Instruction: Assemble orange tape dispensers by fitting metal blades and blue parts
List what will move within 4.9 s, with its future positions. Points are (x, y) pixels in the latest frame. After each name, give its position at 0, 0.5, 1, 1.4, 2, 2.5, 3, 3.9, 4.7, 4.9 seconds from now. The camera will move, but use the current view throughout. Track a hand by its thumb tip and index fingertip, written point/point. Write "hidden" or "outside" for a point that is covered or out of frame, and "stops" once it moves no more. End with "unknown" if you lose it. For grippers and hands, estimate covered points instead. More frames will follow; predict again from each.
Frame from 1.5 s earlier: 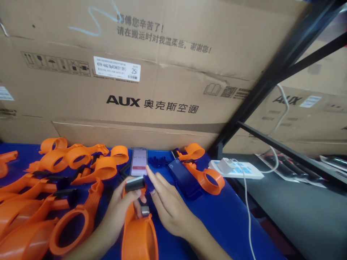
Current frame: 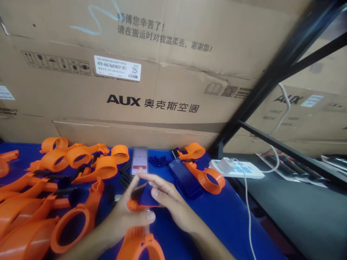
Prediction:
orange tape dispenser: (139, 237) (139, 228) (141, 227) (138, 220) (137, 222) (152, 206) (158, 202) (145, 185) (143, 183) (141, 182)
small blue side cap: (147, 196) (142, 189) (142, 192) (137, 185) (130, 182) (133, 180) (137, 182) hidden hidden hidden
translucent blue cover plate: (183, 176) (183, 176) (183, 176) (181, 174) (179, 172) (168, 175) (161, 179) (158, 187) (151, 194) (149, 193)
left hand: (153, 209)/(139, 170) (149, 188)/(152, 178) (150, 194)/(150, 176) (141, 182)/(144, 178) (135, 174)/(146, 184) (137, 177)/(137, 176) (140, 182)/(139, 175) (144, 192)/(135, 167) (140, 187)/(128, 176) (139, 187)/(126, 178)
right hand: (151, 186)/(142, 173) (149, 186)/(150, 173) (147, 193)/(149, 177) (165, 170)/(160, 165) (160, 189)/(162, 179) (172, 167)/(164, 158) (156, 186)/(152, 167) (148, 201)/(153, 172) (146, 203)/(147, 178) (146, 201)/(148, 177)

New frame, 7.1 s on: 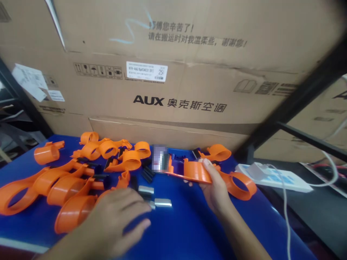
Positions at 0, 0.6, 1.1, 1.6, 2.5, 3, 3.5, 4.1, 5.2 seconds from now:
orange tape dispenser: (191, 172) (168, 192) (136, 202) (104, 212) stops
orange tape dispenser: (117, 188) (106, 199) (97, 200) (159, 223) (180, 201) (184, 224) (184, 223) (163, 205) (165, 206)
metal blade: hidden hidden hidden hidden hidden hidden hidden (172, 189) (183, 175)
left hand: (143, 219)/(152, 209) (109, 210)/(118, 190) (113, 206)/(117, 195) (163, 237)/(181, 241) (171, 181)/(165, 171) (175, 206)/(177, 190) (175, 199)/(175, 186) (154, 173)/(162, 185) (158, 173)/(162, 183)
right hand: (202, 158)/(197, 164) (179, 176)/(172, 182) (123, 215)/(122, 214) (155, 197)/(150, 199) (180, 163)/(177, 166) unknown

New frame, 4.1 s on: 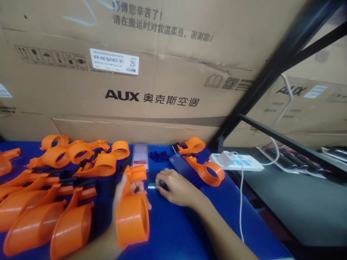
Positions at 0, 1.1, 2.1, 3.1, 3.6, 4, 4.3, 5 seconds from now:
orange tape dispenser: (132, 209) (135, 209) (137, 210) (143, 210) (146, 212) (150, 214) (143, 224) (148, 224)
metal blade: (151, 186) (160, 171) (159, 165) (152, 165) (147, 166) (147, 169) (147, 177) (154, 182)
left hand: (129, 173)/(138, 185) (134, 172)/(140, 183) (135, 174)/(142, 185) (136, 175)/(139, 180) unknown
right hand: (158, 185)/(160, 187) (164, 166)/(163, 166) (161, 164)/(159, 175) (159, 166)/(157, 164) (160, 167)/(157, 174) (159, 171)/(156, 179) (156, 171)/(146, 173) (139, 196)/(136, 183)

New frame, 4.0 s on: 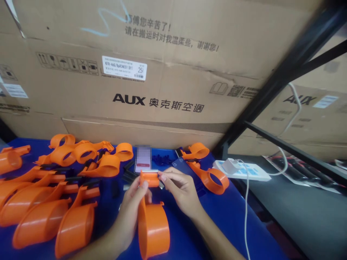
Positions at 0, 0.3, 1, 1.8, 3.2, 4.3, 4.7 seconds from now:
orange tape dispenser: (152, 218) (145, 228) (150, 228) (151, 223) (147, 226) (146, 229) (146, 225)
metal blade: (150, 172) (150, 181) (156, 185) (147, 176) stops
black roller: hidden hidden hidden (158, 175) (144, 185) stops
left hand: (146, 180)/(149, 189) (143, 185)/(150, 193) (150, 188)/(156, 191) (149, 184)/(150, 186) (150, 181)/(149, 190) (151, 183)/(150, 185) (152, 183)/(151, 186)
right hand: (162, 175)/(159, 183) (159, 174)/(149, 176) (141, 199)/(139, 186) (164, 179)/(159, 170) (166, 174)/(163, 168) (167, 178)/(162, 171) (172, 181)/(168, 175)

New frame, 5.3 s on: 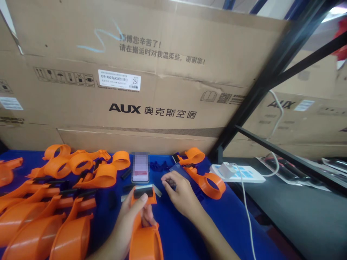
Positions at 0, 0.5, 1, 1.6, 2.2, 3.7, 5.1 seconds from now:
small blue side cap: (171, 183) (164, 187) (156, 188) (151, 191) (152, 197) (152, 202) hidden
left hand: (149, 192)/(148, 196) (154, 197)/(150, 191) (151, 192)/(147, 189) (148, 191)/(146, 188) (147, 193)/(143, 189) (152, 196)/(146, 189) (136, 187)/(149, 187)
right hand: (165, 181)/(162, 182) (158, 182)/(160, 173) (153, 191)/(152, 180) (154, 192)/(149, 178) (158, 195)/(154, 193) (158, 197)/(155, 196) (174, 171)/(163, 176)

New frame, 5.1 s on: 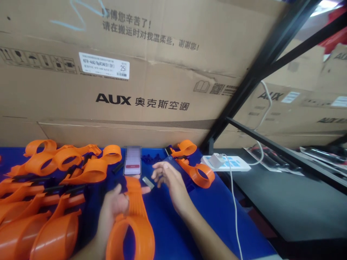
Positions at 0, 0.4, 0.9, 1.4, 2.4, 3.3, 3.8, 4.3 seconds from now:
orange tape dispenser: (132, 225) (137, 238) (140, 242) (136, 232) (135, 229) (140, 202) (143, 189) (144, 192)
metal blade: (148, 183) (148, 187) (146, 193) (148, 182) (148, 182) hidden hidden hidden
small blue side cap: hidden (130, 197) (139, 206) (131, 196) (129, 191) hidden hidden hidden
translucent blue cover plate: hidden (174, 172) (174, 172) (174, 172) (168, 167) (138, 182) (139, 172) (138, 176)
left hand: (126, 180)/(140, 179) (131, 183)/(150, 189) (140, 191)/(155, 195) (135, 183)/(148, 187) (134, 180)/(144, 183) unknown
right hand: (165, 163)/(154, 168) (142, 185)/(140, 185) (141, 188)/(138, 184) (186, 156)/(188, 152) (176, 163)/(171, 157) (145, 186)/(139, 173) (150, 179)/(145, 165) (149, 180)/(143, 171)

